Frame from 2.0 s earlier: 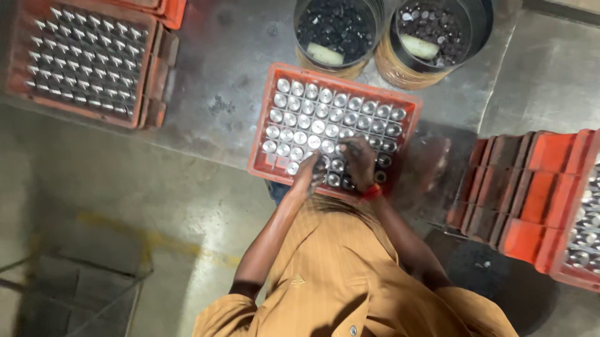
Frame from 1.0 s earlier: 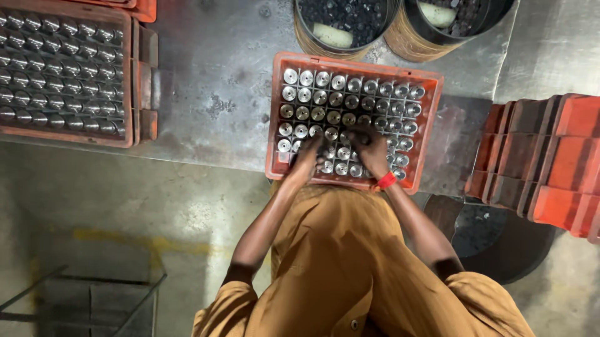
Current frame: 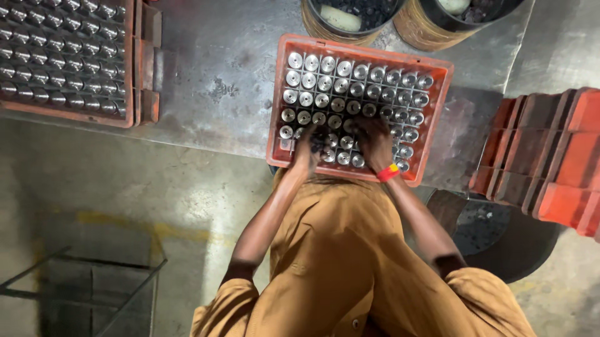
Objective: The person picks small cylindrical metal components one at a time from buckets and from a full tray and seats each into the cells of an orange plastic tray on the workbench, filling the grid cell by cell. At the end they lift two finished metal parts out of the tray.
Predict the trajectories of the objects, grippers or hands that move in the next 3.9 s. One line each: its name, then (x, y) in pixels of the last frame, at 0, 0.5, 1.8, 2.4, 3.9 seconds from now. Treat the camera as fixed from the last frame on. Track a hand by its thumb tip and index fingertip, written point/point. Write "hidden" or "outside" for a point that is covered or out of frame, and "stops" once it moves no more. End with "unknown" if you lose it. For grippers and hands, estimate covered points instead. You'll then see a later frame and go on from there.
handful of small dark components: (318, 141) (322, 149) (323, 158) (315, 151) (317, 147)
left hand: (315, 124)/(324, 131) (325, 135)/(328, 141) (322, 139)/(330, 143) (317, 135)/(321, 140) (316, 134)/(324, 141)
right hand: (358, 133)/(357, 122) (349, 140)/(352, 129) (348, 158)/(348, 148) (370, 139)/(360, 132) (475, 95)/(534, 75)

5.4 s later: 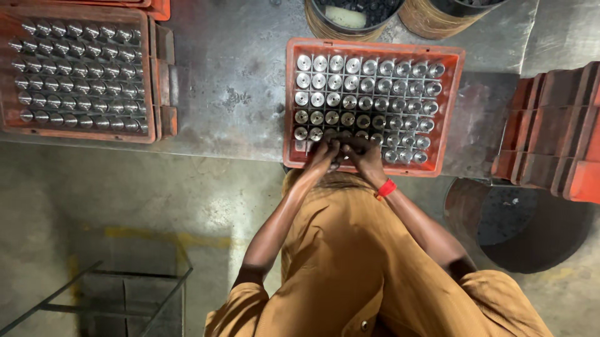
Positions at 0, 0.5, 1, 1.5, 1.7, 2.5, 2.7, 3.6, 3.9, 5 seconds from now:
white cylindrical roll: (345, 16) (345, 16) (345, 16) (345, 16) (345, 16) (345, 16) (345, 16) (345, 16) (345, 16) outside
handful of small dark components: (336, 154) (321, 149) (322, 146) (338, 152) (334, 145) (314, 132) hidden hidden hidden hidden
left hand: (339, 142)/(342, 137) (318, 124)/(323, 121) (319, 132)/(323, 129) (338, 141)/(332, 121) (343, 132)/(333, 108) (322, 127)/(323, 123) (312, 121)/(314, 116) (304, 116)/(305, 112) (307, 114)/(310, 111) (381, 6)/outside
right hand: (345, 147)/(345, 139) (347, 142)/(346, 133) (353, 124)/(350, 117) (344, 136)/(340, 137) (343, 136)/(343, 133) (350, 105)/(346, 98) outside outside outside outside

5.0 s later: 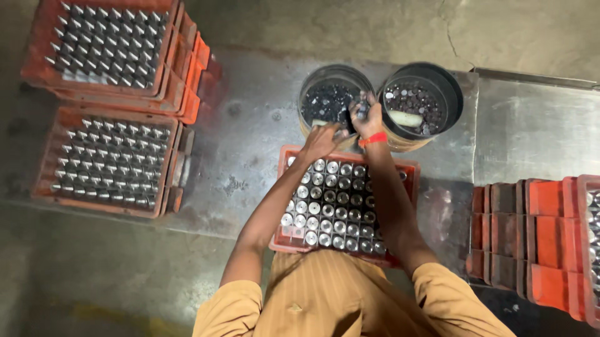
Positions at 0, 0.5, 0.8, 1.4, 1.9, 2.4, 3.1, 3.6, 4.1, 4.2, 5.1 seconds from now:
white cylindrical roll: (322, 124) (335, 108) stops
handful of small dark components: (361, 110) (376, 127) (331, 193) (306, 222) (302, 222) (312, 209) (308, 215) (309, 217) (293, 219) (288, 220) (294, 226)
left hand: (352, 132)/(347, 124) (338, 116)/(339, 110) (329, 181)/(340, 185) (304, 207)/(309, 207) (299, 211)/(305, 207) (316, 202)/(319, 200) (301, 197)/(310, 200) (305, 203)/(314, 201) (289, 206)/(295, 204) (283, 209)/(288, 208) (289, 212)/(293, 208)
right hand: (369, 80)/(361, 82) (387, 106)/(377, 108) (337, 180)/(335, 174) (346, 175)/(342, 172) (340, 186)/(336, 179) (322, 205)/(324, 190) (334, 181)/(334, 173) (331, 172)/(332, 166) (323, 171)/(318, 162) (325, 174)/(322, 166) (330, 180)/(327, 172)

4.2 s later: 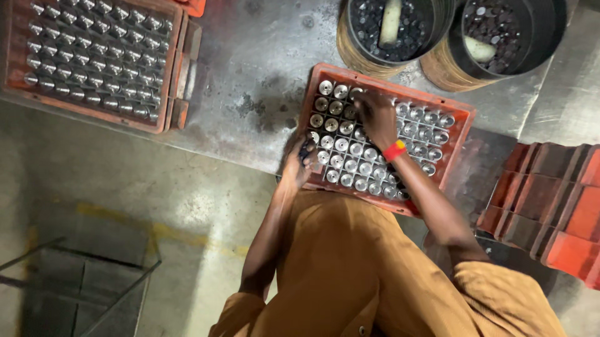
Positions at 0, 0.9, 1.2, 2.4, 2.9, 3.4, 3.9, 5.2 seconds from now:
handful of small dark components: (307, 152) (312, 159) (312, 155) (315, 161) (311, 167) (316, 168) (311, 178) (318, 180)
left hand: (302, 138)/(308, 138) (308, 142)/(314, 138) (310, 139)/(314, 136) (313, 142)/(318, 144) (307, 151)/(312, 155) (321, 162)/(325, 158) (306, 163)/(311, 168) (316, 170)/(324, 164)
right hand: (358, 104)/(357, 94) (363, 113)/(361, 103) (352, 117)/(348, 111) (344, 135)/(344, 129) (347, 153)/(348, 145) (343, 163)/(344, 154) (341, 169)/(339, 162) (337, 179)/(342, 169)

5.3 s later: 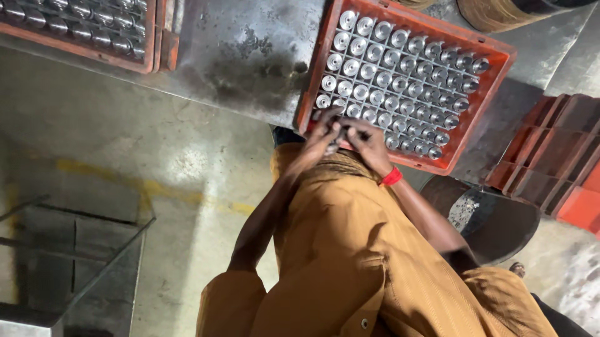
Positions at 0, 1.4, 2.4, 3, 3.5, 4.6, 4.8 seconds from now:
left hand: (338, 127)/(341, 114) (251, 108)/(298, 87) (296, 90)/(282, 75) (311, 94)/(305, 77) (304, 93)/(293, 78) (299, 84)/(289, 71) (295, 84)/(294, 74)
right hand: (347, 130)/(343, 122) (326, 108)/(329, 103) (339, 87)/(337, 76) (324, 94)/(329, 79) outside outside outside

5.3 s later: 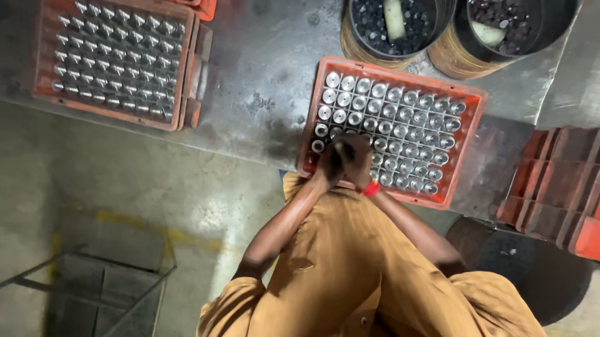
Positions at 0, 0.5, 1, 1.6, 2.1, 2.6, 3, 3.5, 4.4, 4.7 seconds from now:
handful of small dark components: (341, 153) (311, 154) (311, 151) (310, 147) (317, 140) (305, 151) (315, 139) (305, 145) (314, 145) (319, 139)
left hand: (335, 135)/(349, 134) (305, 138)/(311, 142) (311, 138)/(312, 139) (318, 137)/(321, 139) (321, 135)/(324, 138) (308, 136)/(313, 134) (317, 126)/(320, 122) (303, 128)/(310, 135) (315, 133)/(319, 130) (322, 125)/(326, 119)
right hand: (339, 143)/(341, 135) (341, 141)/(334, 131) (336, 142)/(337, 129) (349, 128)/(344, 116) (329, 146)/(331, 131) (329, 116)/(324, 109) (325, 129)/(323, 122) (331, 97)/(328, 92) (346, 105)/(343, 100) (343, 111)/(347, 106)

